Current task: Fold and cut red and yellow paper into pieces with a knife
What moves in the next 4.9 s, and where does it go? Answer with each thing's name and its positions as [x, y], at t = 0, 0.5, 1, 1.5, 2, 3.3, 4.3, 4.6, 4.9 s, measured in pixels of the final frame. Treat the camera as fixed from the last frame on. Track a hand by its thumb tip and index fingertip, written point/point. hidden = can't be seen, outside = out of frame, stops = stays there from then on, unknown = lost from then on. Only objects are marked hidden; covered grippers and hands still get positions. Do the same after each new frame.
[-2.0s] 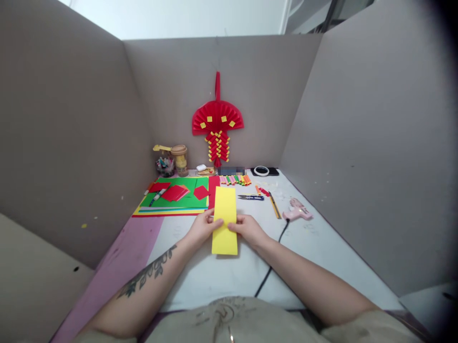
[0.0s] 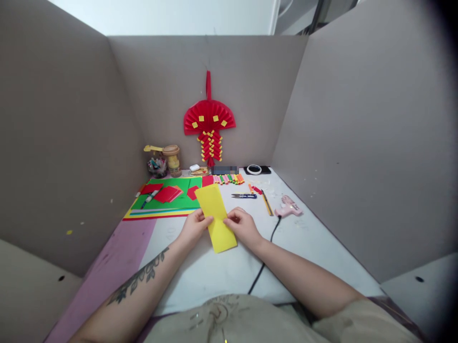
yellow rectangular paper sheet: [218, 218] [224, 212] [224, 207] [209, 201] [211, 207] stops
yellow rectangular paper sheet: [215, 218] [161, 191] [167, 201] stops
left hand: [216, 218]/[216, 212] [159, 193]/[147, 185] [225, 224]/[227, 220] [210, 212]/[210, 211] [215, 229]/[216, 231] [210, 227]/[208, 233] [208, 230]/[205, 231] [211, 231]/[220, 229] [208, 234]/[210, 238]
right hand: [225, 220]/[227, 221] [229, 213]/[233, 212] [232, 207]/[235, 206] [222, 219]/[219, 221] [223, 225]/[221, 228] [224, 222]/[224, 226] [227, 225]/[226, 221] [230, 225]/[227, 223] [231, 224]/[224, 224]

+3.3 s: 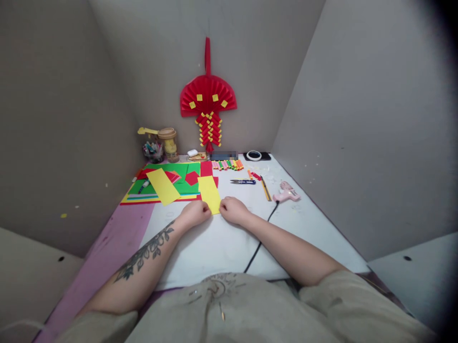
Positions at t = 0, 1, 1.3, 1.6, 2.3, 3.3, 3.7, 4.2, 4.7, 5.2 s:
left hand: [208, 212]/[206, 217] [206, 215]/[202, 215] [209, 215]/[218, 214] [206, 218]/[208, 222] [201, 220]/[202, 225] [209, 217]/[210, 218] [210, 216]/[211, 219] [208, 215]/[211, 219] [208, 215]/[207, 218] [205, 216]/[204, 219]
right hand: [222, 207]/[222, 211] [224, 209]/[224, 206] [227, 209]/[225, 207] [228, 209]/[222, 208] [228, 214]/[226, 217] [225, 211]/[221, 213] [220, 213]/[217, 216] [223, 210]/[221, 215] stops

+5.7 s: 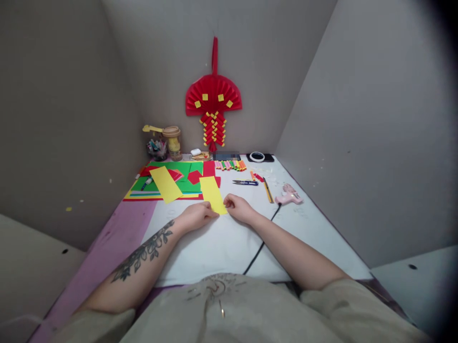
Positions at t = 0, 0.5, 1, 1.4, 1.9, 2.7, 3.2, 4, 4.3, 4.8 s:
yellow rectangular paper sheet: [213, 195] [211, 195] [211, 196] [212, 196] [212, 194] [214, 196] [213, 196] [210, 188] [204, 182] [197, 182]
yellow utility knife: [268, 191] [268, 191] [268, 191] [268, 191] [268, 191] [268, 183] [268, 179] [262, 183] [258, 184] [258, 181]
left hand: [211, 217]/[219, 218] [211, 217]/[215, 221] [206, 220]/[203, 225] [205, 215]/[207, 213] [209, 216]/[213, 217] [206, 218]/[207, 225] [213, 216]/[212, 215] [207, 201]/[206, 205] [192, 185]/[190, 189] [199, 194]/[198, 196]
right hand: [232, 209]/[224, 206] [222, 218]/[214, 218] [228, 217]/[227, 219] [230, 211]/[225, 210] [223, 219]/[215, 219] [254, 190]/[250, 187] [268, 184]/[269, 180] [262, 182]/[257, 179] [258, 191]/[255, 183] [254, 183]/[254, 182]

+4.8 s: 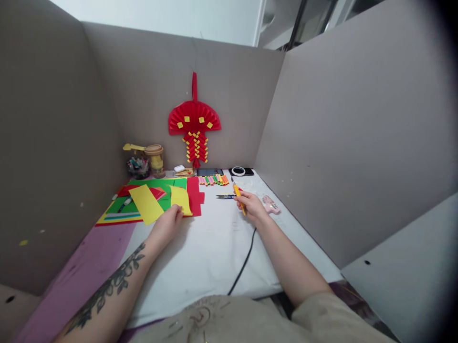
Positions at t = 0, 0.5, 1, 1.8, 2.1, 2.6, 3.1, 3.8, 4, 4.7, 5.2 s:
yellow rectangular paper sheet: [181, 200] [173, 196] [180, 205] [181, 208] stops
yellow utility knife: [239, 196] [246, 197] [244, 195] [240, 194] [240, 196] [240, 194] [247, 195] [243, 197] [231, 204] [209, 222] [209, 223]
left hand: [183, 213]/[182, 214] [174, 204]/[172, 210] [183, 218]/[180, 222] [184, 220]/[183, 223] [185, 220]/[184, 224] [185, 221]/[184, 225] [185, 221]/[183, 225] [185, 219]/[185, 222] [185, 222]/[188, 221] [181, 228]/[191, 229] [181, 229]/[186, 222]
right hand: [236, 198]/[236, 196] [242, 197]/[241, 194] [240, 196]/[240, 197] [237, 197]/[236, 197] [236, 196]/[236, 200] [239, 200]/[237, 194] [239, 195]/[237, 199] [234, 197]/[233, 198] [230, 201]/[226, 201] [214, 222]/[207, 219] [213, 222]/[207, 220]

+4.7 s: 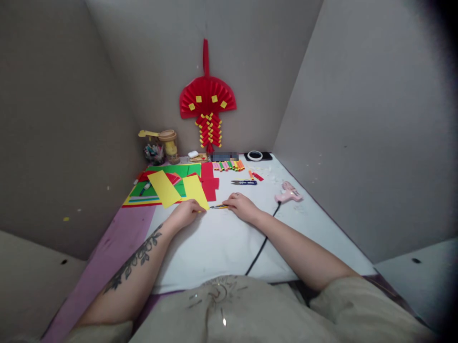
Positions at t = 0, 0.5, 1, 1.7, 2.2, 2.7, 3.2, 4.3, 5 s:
yellow utility knife: [224, 207] [224, 207] [225, 207] [225, 208] [225, 209] [224, 211] [222, 212] [218, 216] [213, 219]
right hand: [228, 207]/[221, 204] [228, 207]/[221, 205] [228, 206]/[222, 205] [226, 206]/[221, 206] [229, 207]/[222, 207] [228, 209]/[221, 209] [226, 211]/[219, 211] [221, 215]/[214, 215] [216, 218]/[210, 218]

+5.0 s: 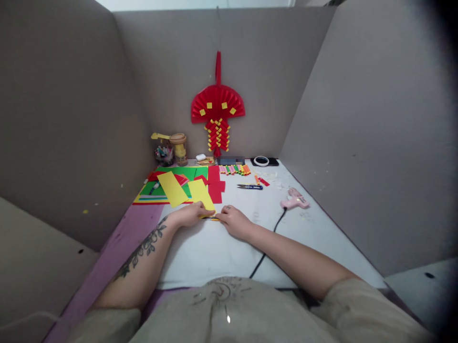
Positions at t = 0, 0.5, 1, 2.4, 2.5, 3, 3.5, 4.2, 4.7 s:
yellow utility knife: [219, 220] [220, 220] [259, 204] [258, 200] stops
left hand: [201, 216]/[214, 215] [199, 211]/[209, 208] [207, 218]/[206, 219] [207, 214]/[206, 215] [205, 213]/[206, 217] [208, 216]/[210, 219] [204, 216]/[205, 219] [202, 215]/[199, 220] [201, 217]/[200, 220]
right hand: [221, 219]/[215, 219] [226, 218]/[218, 217] [237, 203]/[234, 198] [216, 224]/[212, 217] [217, 223]/[214, 220] [216, 216]/[217, 217] [215, 212]/[215, 215] stops

